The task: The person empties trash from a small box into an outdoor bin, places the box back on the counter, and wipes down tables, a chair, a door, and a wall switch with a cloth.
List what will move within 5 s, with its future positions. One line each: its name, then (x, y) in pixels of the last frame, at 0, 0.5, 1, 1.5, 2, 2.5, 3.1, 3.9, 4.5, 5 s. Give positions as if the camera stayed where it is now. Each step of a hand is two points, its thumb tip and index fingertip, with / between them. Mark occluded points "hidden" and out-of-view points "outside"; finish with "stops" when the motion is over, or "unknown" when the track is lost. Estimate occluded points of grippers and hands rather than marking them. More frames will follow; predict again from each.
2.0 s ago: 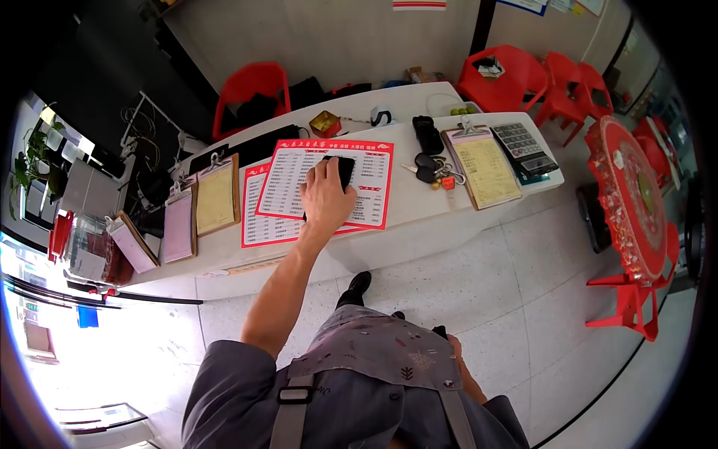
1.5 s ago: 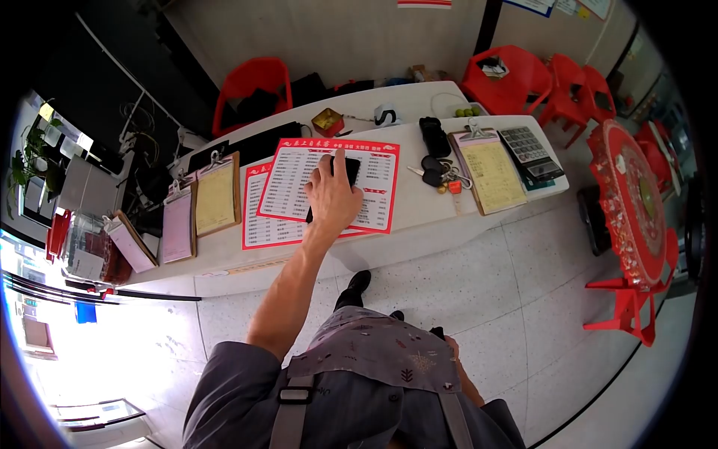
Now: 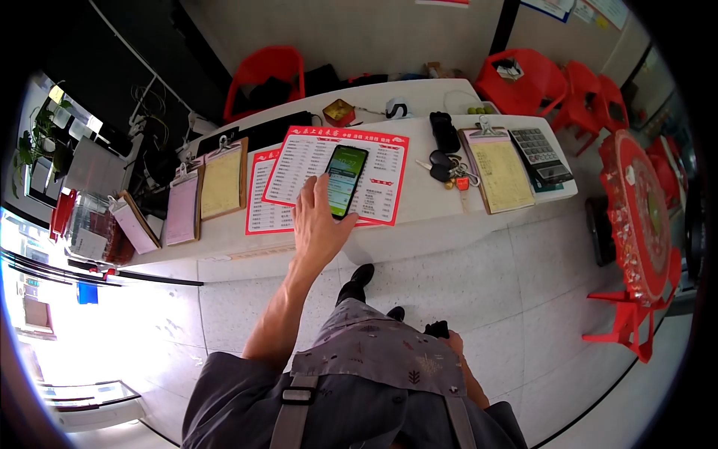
dark gray cleaning cloth: (436, 329) (446, 363) (440, 380) outside outside outside outside outside hidden hidden
left hand: (351, 215)/(323, 175) (442, 304)/(451, 287) (436, 368)/(439, 366) outside outside outside outside outside unknown
right hand: (438, 339)/(442, 335) (450, 363)/(455, 363) (449, 407)/(456, 397) outside outside outside outside outside unknown

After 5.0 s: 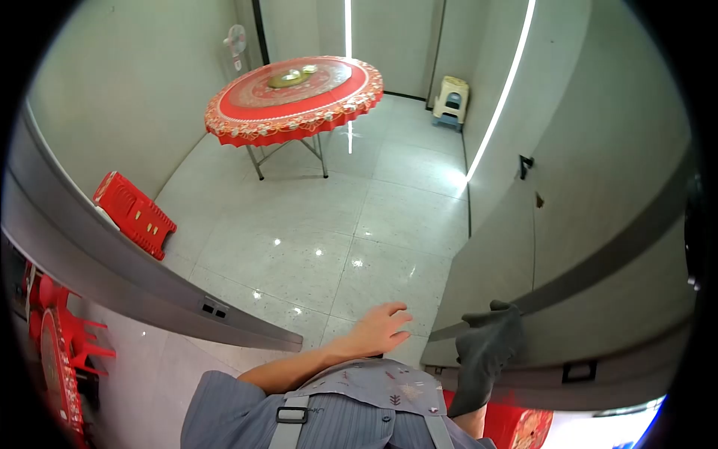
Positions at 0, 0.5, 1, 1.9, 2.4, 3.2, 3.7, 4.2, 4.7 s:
dark gray cleaning cloth: (485, 354) (428, 230) (395, 136) (336, 93) (319, 101) (243, 113) (260, 113) (221, 112) (225, 108)
left hand: (407, 336)/(410, 319) (373, 254)/(371, 238) (354, 146)/(353, 135) (295, 117)/(289, 116) (279, 115)/(273, 114) (232, 149)/(226, 155) (225, 195)/(225, 201) (206, 125)/(204, 125) (217, 110)/(221, 108)
right hand: (482, 325)/(490, 308) (415, 224)/(420, 203) (384, 118)/(387, 124) (321, 100)/(322, 97) (312, 106)/(313, 104) (238, 119)/(237, 118) (252, 121)/(252, 121) (216, 116)/(217, 114) (219, 110)/(221, 109)

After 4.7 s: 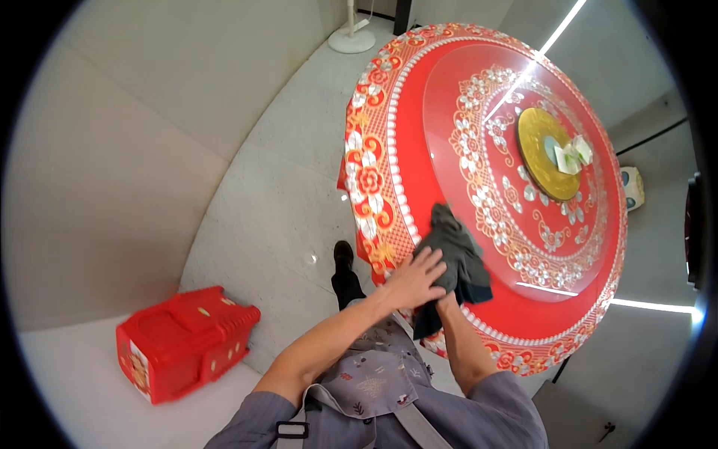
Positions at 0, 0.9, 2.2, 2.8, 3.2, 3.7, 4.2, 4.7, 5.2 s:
dark gray cleaning cloth: (452, 264) (394, 114) (458, 21) (476, 31) (481, 33) (532, 61) (566, 85) (575, 80) (578, 94)
left hand: (441, 293)/(442, 263) (318, 132)/(327, 119) (385, 8)/(390, 7) (436, 6)/(444, 10) (453, 3)/(460, 7) (488, 18)/(493, 22) (521, 31)/(526, 36) (562, 58)/(570, 68) (585, 76)/(592, 86)
right hand: (422, 247)/(426, 238) (381, 106)/(386, 105) (460, 17)/(467, 15) (478, 28)/(486, 31) (472, 27)/(478, 30) (531, 59)/(534, 62) (556, 74)/(557, 77) (581, 86)/(581, 88) (576, 88)/(577, 92)

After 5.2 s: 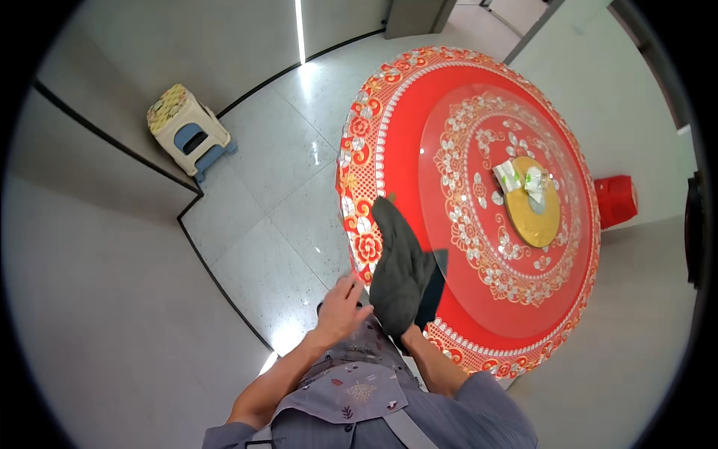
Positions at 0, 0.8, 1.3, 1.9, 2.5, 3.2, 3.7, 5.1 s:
dark gray cleaning cloth: (404, 273) (404, 91) (382, 138) (416, 79) (480, 77) (446, 70) (461, 111) (479, 169)
left hand: (370, 309)/(363, 280) (321, 151)/(317, 132) (369, 146)/(386, 138) (386, 68)/(401, 71) (415, 40)/(422, 40) (450, 37)/(457, 42) (449, 41)/(457, 46) (515, 102)/(526, 111)
right hand: (387, 289)/(388, 281) (391, 91)/(397, 87) (375, 138)/(384, 127) (388, 71)/(398, 67) (478, 68)/(487, 68) (440, 64)/(443, 69) (468, 105)/(469, 113) (490, 166)/(495, 181)

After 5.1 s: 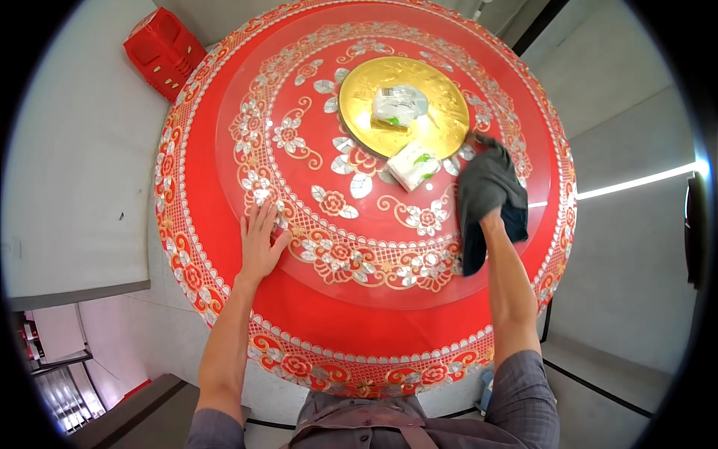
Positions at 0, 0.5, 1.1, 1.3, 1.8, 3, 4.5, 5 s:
dark gray cleaning cloth: (490, 196) (352, 212) (461, 204) (397, 220) (437, 253) (433, 201) (527, 218) (338, 247)
opened, crumpled tissue pack: (394, 107) (335, 96) (328, 107) stops
white tissue pack with green leaf print: (413, 165) (292, 169) (335, 201) stops
left hand: (288, 234)/(274, 205) (259, 177)/(248, 158) (318, 258)/(300, 230) (343, 276)/(329, 248) (283, 231)/(277, 206) (306, 274)/(322, 273) (263, 249)/(281, 249) (313, 288)/(337, 279)
right hand: (454, 188)/(464, 169) (331, 237)/(327, 217) (431, 225)/(435, 205) (366, 246)/(371, 222) (434, 272)/(436, 254) (413, 227)/(407, 210) (536, 208)/(518, 199) (337, 265)/(326, 243)

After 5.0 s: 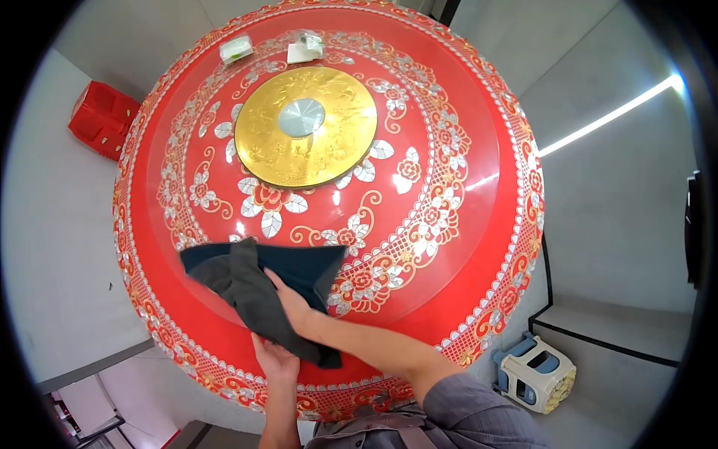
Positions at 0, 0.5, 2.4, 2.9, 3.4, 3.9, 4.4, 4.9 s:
dark gray cleaning cloth: (264, 290) (443, 162) (464, 201) (375, 133) (364, 286) (480, 173) (370, 130) (434, 262)
opened, crumpled tissue pack: (305, 48) (305, 48) (305, 48) (326, 82) (248, 74) stops
left hand: (252, 332)/(274, 319) (217, 309)/(233, 312) (217, 313)/(228, 315) (285, 331)/(308, 334) (216, 306)/(232, 317) (269, 328)/(285, 331) (216, 307)/(228, 312) (192, 282)/(179, 283)
right hand: (266, 307)/(251, 289) (415, 173)/(424, 148) (453, 198)/(454, 176) (343, 154)/(343, 132) (366, 307)/(354, 287) (468, 161)/(474, 140) (351, 164)/(345, 142) (445, 264)/(428, 249)

